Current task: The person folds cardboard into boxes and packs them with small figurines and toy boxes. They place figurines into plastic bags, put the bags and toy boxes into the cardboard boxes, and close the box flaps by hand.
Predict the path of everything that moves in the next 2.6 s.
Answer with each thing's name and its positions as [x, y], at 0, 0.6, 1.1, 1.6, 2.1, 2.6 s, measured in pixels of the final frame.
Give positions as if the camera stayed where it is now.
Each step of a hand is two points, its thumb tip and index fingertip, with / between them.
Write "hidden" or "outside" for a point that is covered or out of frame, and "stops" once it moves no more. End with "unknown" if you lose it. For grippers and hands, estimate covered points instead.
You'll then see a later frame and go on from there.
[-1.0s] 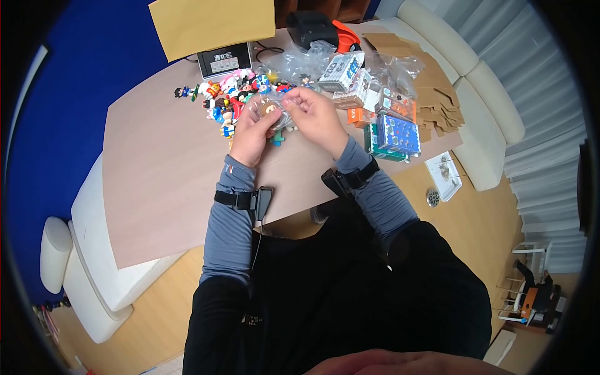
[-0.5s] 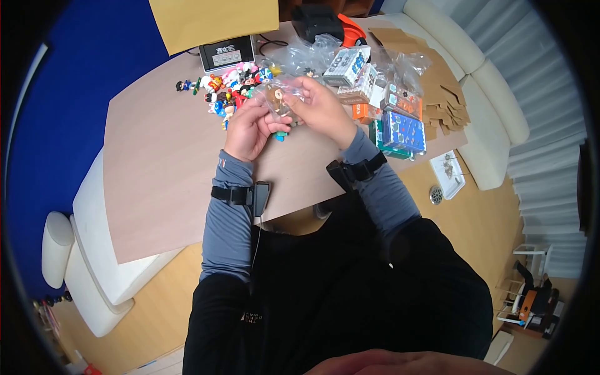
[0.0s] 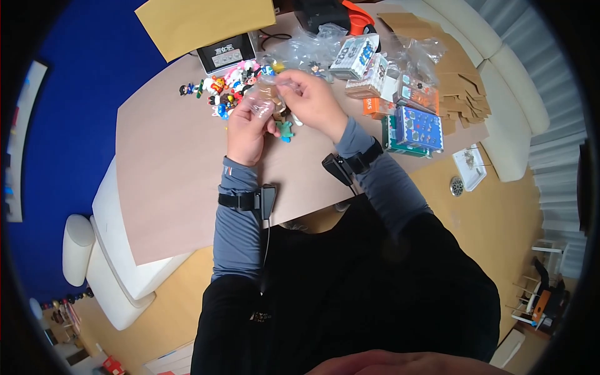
small clear plastic bag: [266, 97] [290, 78] [315, 22] [329, 36] stops
small brown figurine: [266, 92] [268, 89] [251, 109] [251, 111] hidden hidden
left hand: [271, 106]/[272, 93] [265, 99]/[264, 89] [263, 103]/[261, 97] [263, 102]/[263, 101] [262, 99]/[261, 101] [255, 99]/[257, 101]
right hand: [280, 90]/[275, 83] [312, 68]/[307, 61] [341, 52]/[336, 41] [318, 79]/[317, 74] [314, 114]/[309, 113] [325, 140]/[317, 128]

